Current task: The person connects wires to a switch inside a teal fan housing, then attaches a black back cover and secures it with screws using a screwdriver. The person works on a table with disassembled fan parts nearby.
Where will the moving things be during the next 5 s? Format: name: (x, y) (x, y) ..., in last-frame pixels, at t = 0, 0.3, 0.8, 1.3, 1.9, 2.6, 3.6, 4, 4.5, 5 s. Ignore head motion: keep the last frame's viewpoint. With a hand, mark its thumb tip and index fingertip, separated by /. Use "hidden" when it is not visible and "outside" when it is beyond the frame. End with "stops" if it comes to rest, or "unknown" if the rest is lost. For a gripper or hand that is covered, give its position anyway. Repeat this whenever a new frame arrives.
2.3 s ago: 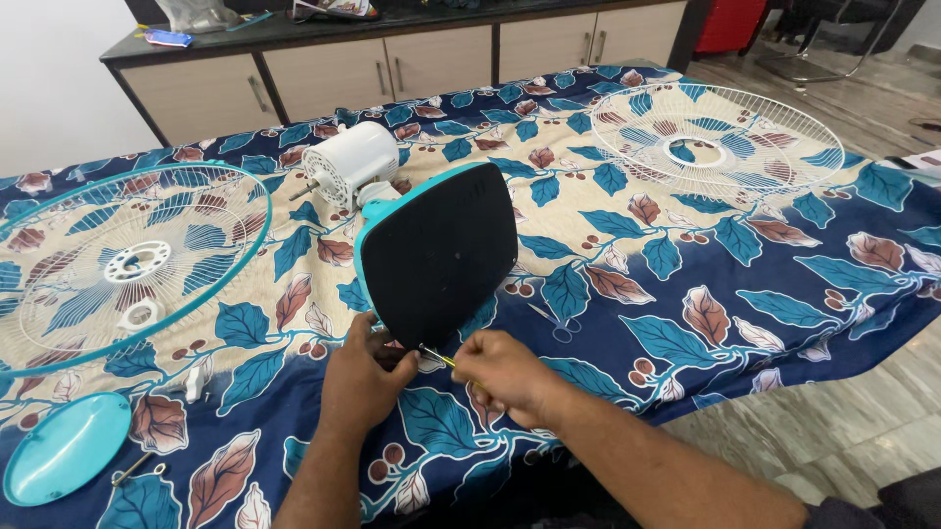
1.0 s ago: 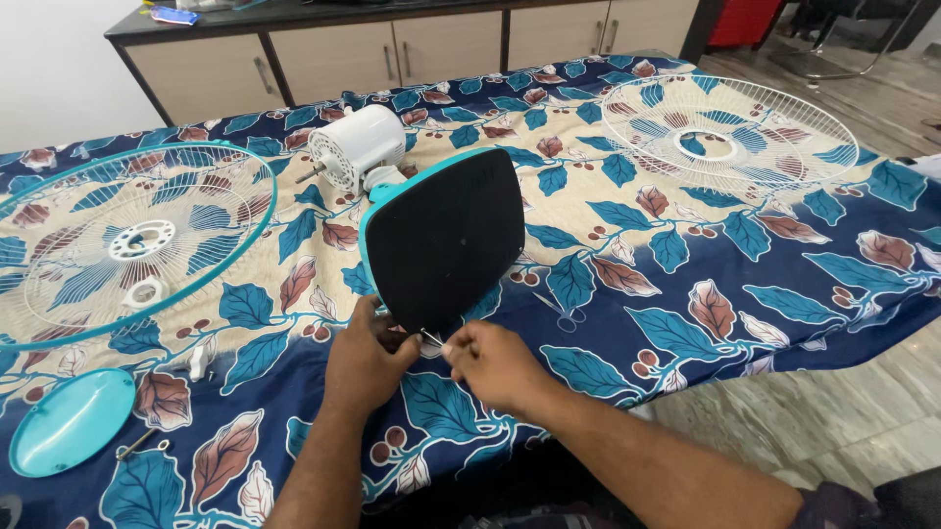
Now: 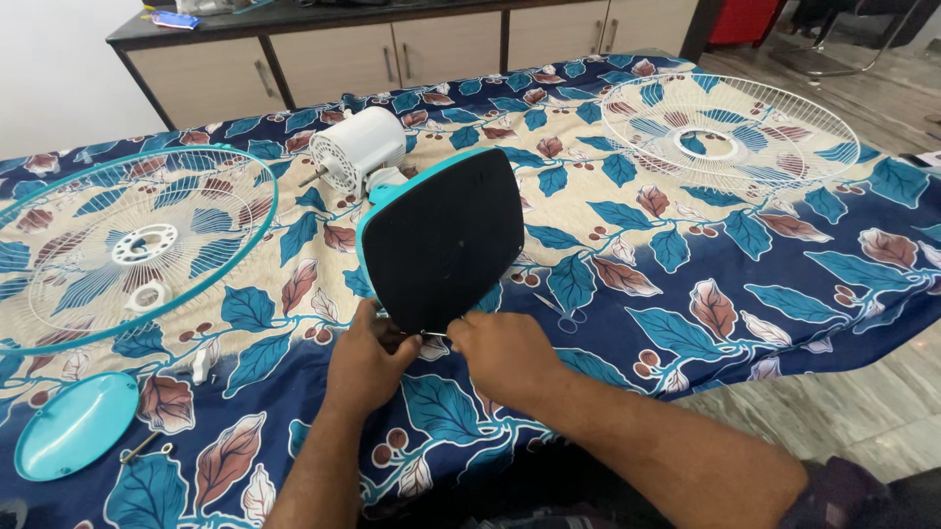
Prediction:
teal fan body with black base cover: (428, 229) (426, 231) (427, 229) (427, 229) (399, 233) (394, 226) (398, 232) stops
yellow-handled screwdriver: (447, 336) (448, 345) (538, 272) (595, 262) (643, 279) (643, 279) (643, 279) (643, 279) (643, 279) (623, 274)
small silver screw: (421, 332) (418, 332) hidden hidden (360, 335) hidden hidden hidden hidden hidden
small silver screw: hidden hidden hidden hidden hidden (521, 236) (482, 174) stops
left hand: (417, 340)/(387, 306) (415, 340)/(385, 305) (419, 337)/(387, 304) (419, 335)/(383, 306) (339, 310)/(335, 291) (390, 261)/(294, 213) (391, 297)/(346, 269) (393, 298)/(347, 270) (391, 299)/(348, 273) (389, 297)/(346, 279)
right hand: (460, 349)/(462, 342) (450, 335)/(450, 350) (537, 279)/(546, 280) (580, 274)/(580, 254) (553, 287)/(555, 282) (524, 244)/(521, 237) (479, 178)/(483, 172) (480, 178)/(468, 169) (518, 199)/(503, 201) (615, 293)/(627, 276)

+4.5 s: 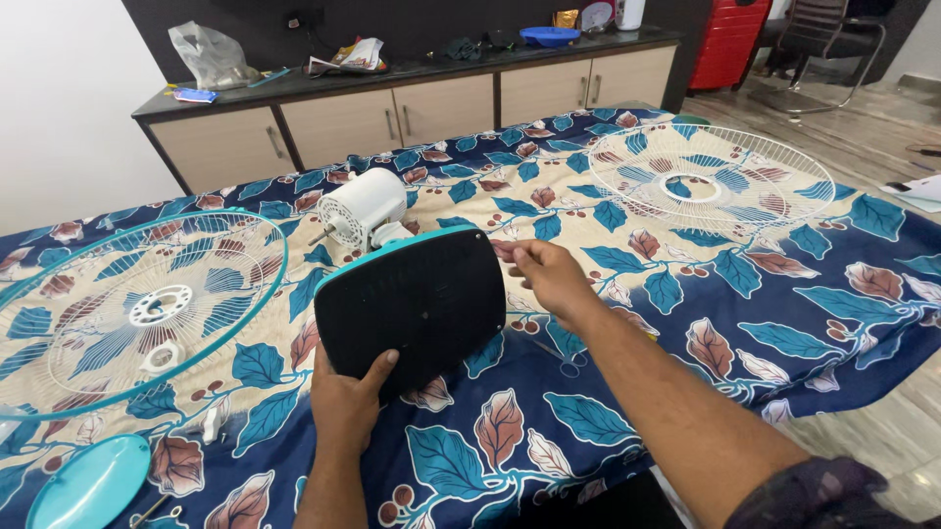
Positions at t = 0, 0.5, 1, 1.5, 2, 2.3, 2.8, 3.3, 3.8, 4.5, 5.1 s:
yellow-handled screwdriver: (644, 332) (616, 324) (561, 291) (526, 270) (526, 264) (523, 267) (522, 253) (512, 260) (512, 265) (512, 270) (510, 262)
right hand: (514, 253)/(501, 254) (614, 339)/(624, 321) (560, 296)/(564, 279) (519, 274)/(518, 252) (523, 270)/(524, 253) (518, 270)/(518, 255) (513, 252)/(530, 246) (505, 263)/(520, 248) (511, 258)/(511, 264) (511, 261)/(507, 262) (514, 246)/(500, 268)

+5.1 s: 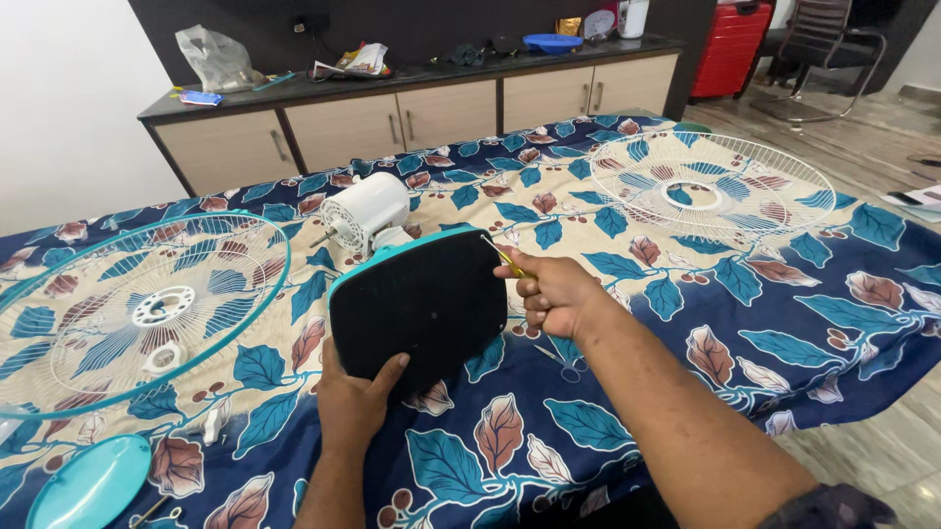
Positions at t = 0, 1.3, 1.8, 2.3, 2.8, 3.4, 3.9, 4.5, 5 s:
yellow-handled screwdriver: (512, 264) (505, 269) (490, 250) (500, 251) (509, 255) (598, 318) (637, 333) (607, 318) (575, 352)
left hand: (405, 355)/(355, 332) (403, 354)/(346, 327) (402, 355)/(346, 325) (404, 354)/(347, 323) (404, 357)/(350, 325) (397, 353)/(348, 327) (396, 350)/(357, 332) (396, 352)/(352, 333) (344, 344)/(304, 346)
right hand: (516, 249)/(502, 270) (501, 250)/(498, 257) (493, 258)/(495, 252) (500, 255)/(501, 253) (507, 242)/(500, 257) (585, 322)/(594, 313) (557, 363)/(573, 357) (597, 324)/(608, 307) (566, 366)/(584, 354)

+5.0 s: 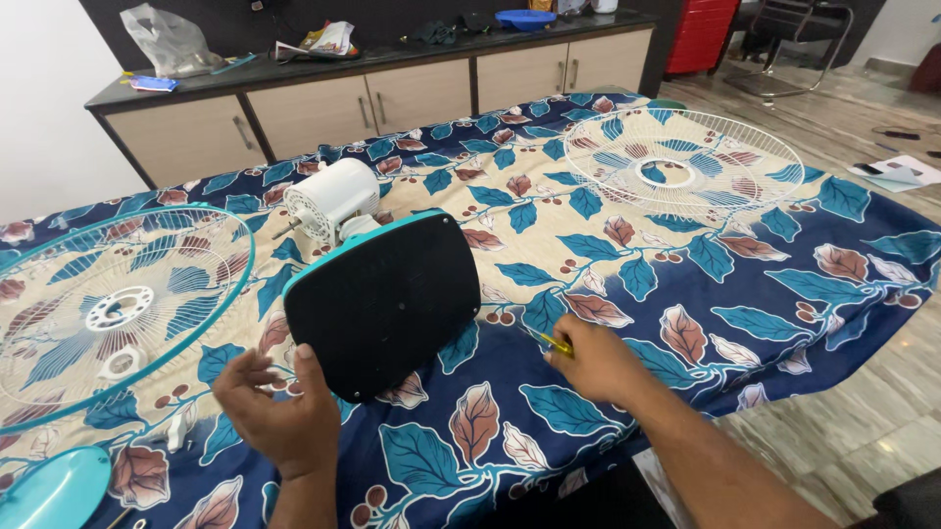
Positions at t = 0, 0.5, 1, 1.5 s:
yellow-handled screwdriver: (551, 342) (433, 386) (236, 445) (169, 500)
left hand: (309, 346)/(265, 351) (448, 393)/(456, 385) (215, 406)/(222, 420) (164, 430)/(90, 441)
right hand: (543, 357)/(561, 344) (443, 401)/(449, 378) (391, 451)/(388, 404) (397, 434)/(406, 410)

